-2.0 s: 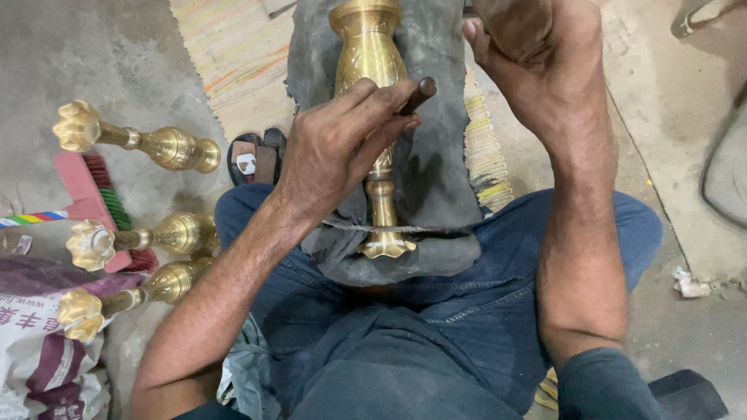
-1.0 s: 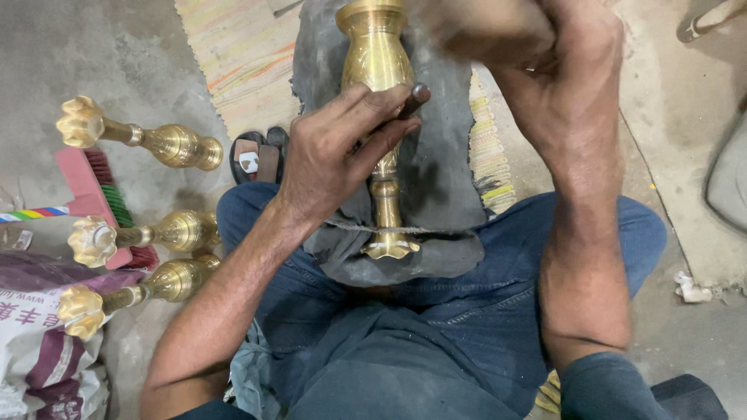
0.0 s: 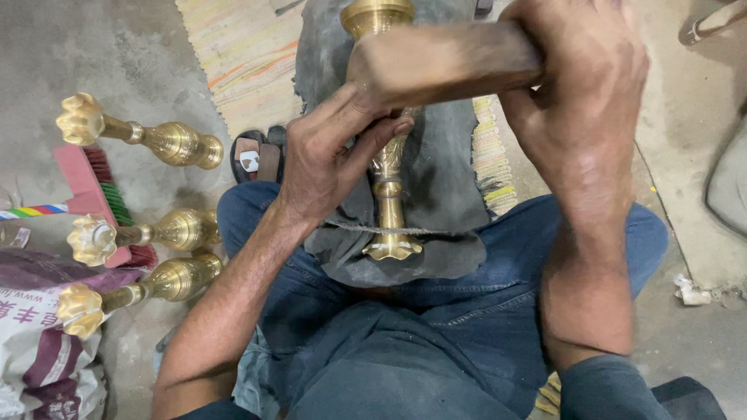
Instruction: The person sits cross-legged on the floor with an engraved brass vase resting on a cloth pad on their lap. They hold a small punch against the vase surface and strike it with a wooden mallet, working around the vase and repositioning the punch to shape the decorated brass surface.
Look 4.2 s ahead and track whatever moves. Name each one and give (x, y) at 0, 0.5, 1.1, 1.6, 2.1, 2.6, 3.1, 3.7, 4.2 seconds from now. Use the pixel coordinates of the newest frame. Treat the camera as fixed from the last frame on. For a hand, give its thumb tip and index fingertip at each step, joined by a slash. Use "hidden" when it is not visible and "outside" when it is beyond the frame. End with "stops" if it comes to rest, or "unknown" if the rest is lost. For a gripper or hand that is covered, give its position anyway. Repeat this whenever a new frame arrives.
small metal punch: (396, 113) (360, 73) (435, 84) (420, 92) (427, 89) (434, 84) (425, 87) (428, 83) hidden
wooden block mallet: (494, 56) (509, 25) (528, 20) (505, 35) (508, 34) (536, 20) (504, 30) (518, 26) (501, 42)
left hand: (403, 132)/(403, 100) (374, 91)/(363, 52) (434, 110)/(435, 67) (430, 108)/(428, 73) (433, 110)/(426, 77) (434, 111)/(429, 70) (430, 110)/(428, 70) (426, 113)/(430, 62) (422, 118)/(420, 89)
right hand: (529, 76)/(527, 45) (527, 52)/(534, 18) (500, 23)/outside (499, 34)/(513, 18) (502, 20)/(514, 17) (524, 43)/(520, 14) (519, 42)/(526, 3) (522, 42)/(528, 7) (497, 33)/(517, 12)

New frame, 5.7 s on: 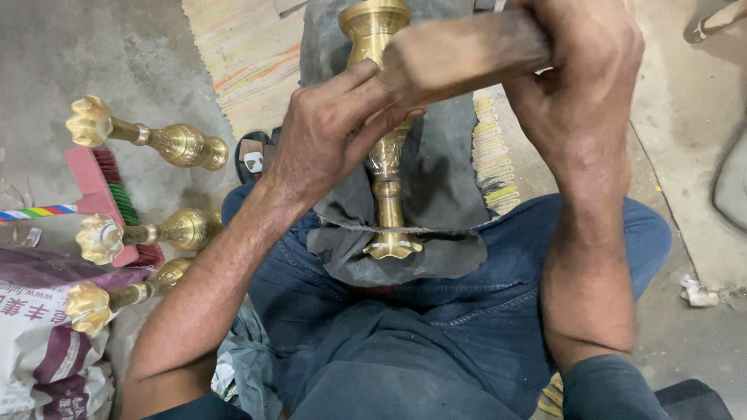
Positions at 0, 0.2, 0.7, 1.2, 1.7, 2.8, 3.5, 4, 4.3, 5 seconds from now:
small metal punch: hidden hidden (410, 93) (408, 92) (407, 91) (419, 71) (433, 65) (432, 70) (436, 76) (432, 78)
wooden block mallet: (508, 44) (505, 41) (548, 28) (503, 50) (520, 33) (566, 14) (583, 1) outside (569, 5) (574, 5)
left hand: (414, 117)/(414, 81) (414, 118)/(414, 81) (408, 119)/(406, 72) (408, 122)/(408, 86) (409, 118)/(408, 68) (425, 98)/(417, 54) (435, 94)/(431, 53) (435, 96)/(429, 53) (445, 99)/(437, 62) (442, 97)/(430, 76)
right hand: (512, 45)/(529, 11) (526, 32)/outside (503, 37)/(540, 21) (516, 47)/(518, 26) (541, 65)/(545, 23) (589, 49)/(575, 21) (619, 39)/(608, 11) (621, 28)/(605, 2) (625, 28)/(613, 1) (610, 33)/(616, 7)

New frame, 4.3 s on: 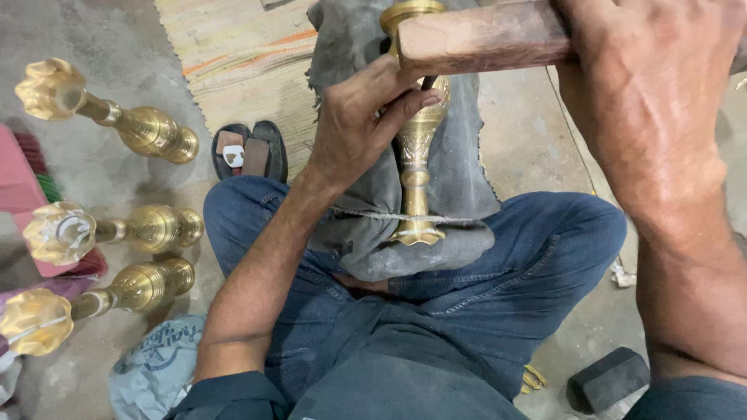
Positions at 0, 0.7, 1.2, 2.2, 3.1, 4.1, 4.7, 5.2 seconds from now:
small metal punch: (428, 83) (424, 84) (418, 90) (416, 96) (405, 99) (397, 101) (391, 102) hidden
wooden block mallet: (549, 33) (558, 33) (556, 38) (542, 41) (530, 32) (493, 39) (484, 35) (473, 41)
left hand: (434, 104)/(432, 69) (432, 102)/(424, 81) (429, 103)/(417, 89) (422, 113)/(419, 82) (417, 113)/(409, 90) (409, 115)/(399, 96) (404, 114)/(399, 100) (404, 123)/(404, 108)
right hand: (589, 57)/(585, 34) (583, 59)/(592, 38) (586, 63)/(592, 39) (588, 49)/(577, 37) (563, 47)/(574, 22) (540, 26)/(543, 9) (522, 40)/(523, 11) (510, 35)/(509, 3)

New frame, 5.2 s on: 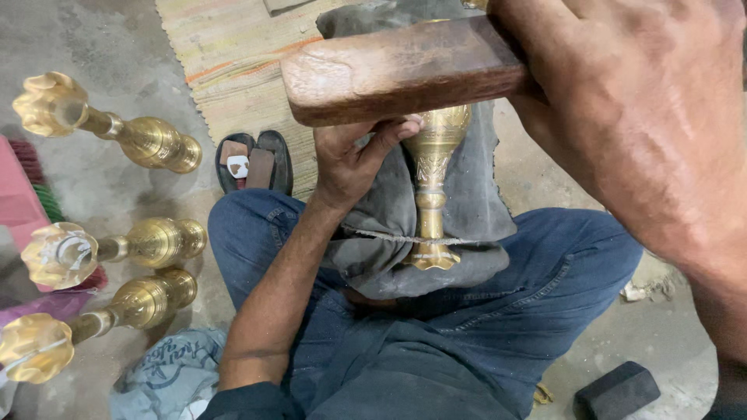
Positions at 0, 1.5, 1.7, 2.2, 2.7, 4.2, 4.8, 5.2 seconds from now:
engraved brass vase: (432, 142) (432, 142) (432, 142) (432, 142) (421, 144) (399, 146) stops
small metal punch: hidden hidden hidden (396, 122) (296, 80) (425, 102) (427, 103) (431, 99)
wooden block mallet: (490, 57) (486, 54) (487, 56) (482, 34) (413, 40) (485, 57) (534, 45) (524, 47)
left hand: (413, 134)/(412, 119) (406, 132)/(408, 118) (409, 133)/(407, 117) (415, 137)/(408, 122) (312, 83)/(305, 64) (430, 121)/(428, 90) (426, 128)/(425, 95) (430, 128)/(431, 89)
right hand: (529, 52)/(530, 20) (522, 58)/(519, 18) (517, 54)/(514, 14) (507, 58)/(509, 15) (404, 23)/(405, 1) (464, 33)/(490, 36) (475, 28)/(498, 22) (474, 31)/(498, 40)

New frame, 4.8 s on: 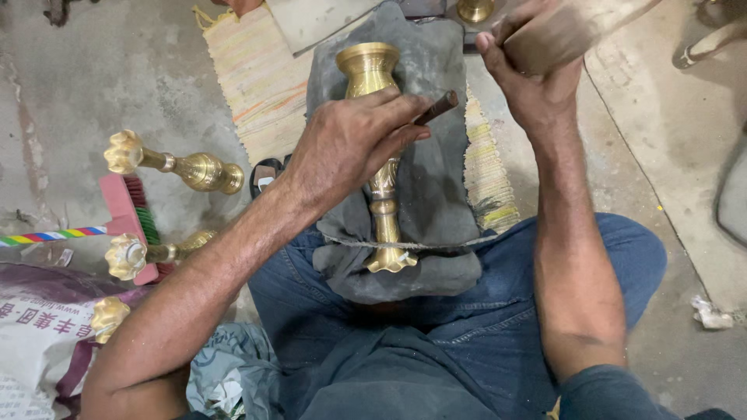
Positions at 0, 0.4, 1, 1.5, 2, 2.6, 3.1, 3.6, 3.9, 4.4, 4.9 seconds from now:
small metal punch: (426, 114) (426, 111) (415, 120) (425, 115) (423, 115) (421, 117) (418, 117) (415, 117) (412, 118) (409, 120) (406, 121)
wooden block mallet: (549, 39) (536, 43) (492, 67) (501, 70) (531, 42) (529, 37) (479, 78) (502, 53) (477, 80) (498, 64) (492, 73)
left hand: (426, 139)/(424, 107) (427, 138)/(425, 101) (421, 139)/(421, 107) (421, 142)/(422, 105) (414, 146)/(416, 107) (420, 143)/(421, 104) (405, 143)/(402, 122) (407, 148)/(412, 109) (404, 147)/(409, 123) (406, 149)/(413, 112) (402, 151)/(405, 118)
right hand: (481, 34)/(504, 23) (479, 37)/(505, 41) (480, 58)/(493, 48) (469, 53)/(496, 44) (477, 48)/(502, 29) (477, 47)/(504, 32) (479, 59)/(493, 50) (476, 62)/(498, 18) (485, 83)/(487, 56) (504, 81)/(514, 51) (518, 93)/(518, 61)

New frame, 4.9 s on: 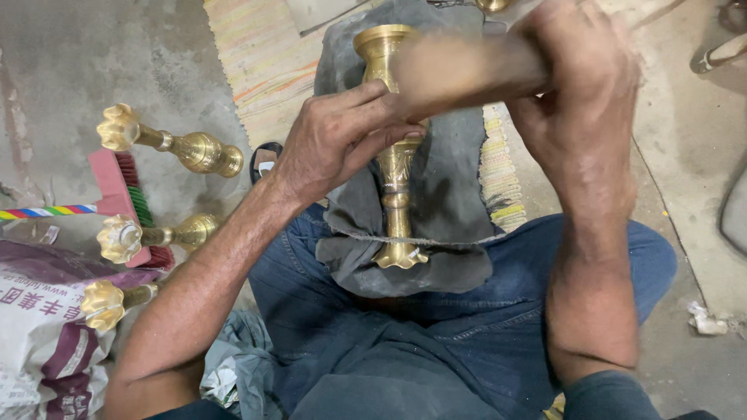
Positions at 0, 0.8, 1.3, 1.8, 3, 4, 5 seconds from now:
engraved brass vase: (394, 148) (394, 148) (394, 148) (394, 148) (394, 148) (394, 148) (411, 141)
small metal punch: (415, 111) (411, 112) hidden hidden (392, 115) hidden (354, 165)
wooden block mallet: (508, 65) (528, 48) (520, 78) (522, 74) (522, 71) (522, 108) outside
left hand: (409, 142)/(414, 108) (406, 136)/(415, 100) (397, 138)/(405, 108) (397, 138)/(403, 104) (388, 142)/(391, 112) (379, 147)/(377, 130) (367, 174)/(361, 154)
right hand: (532, 88)/(537, 55) (500, 64)/(535, 37) (538, 87)/(543, 67) (552, 101)/(552, 66) (542, 108)/(548, 81) (536, 114)/(539, 81) (399, 40)/(421, 6)

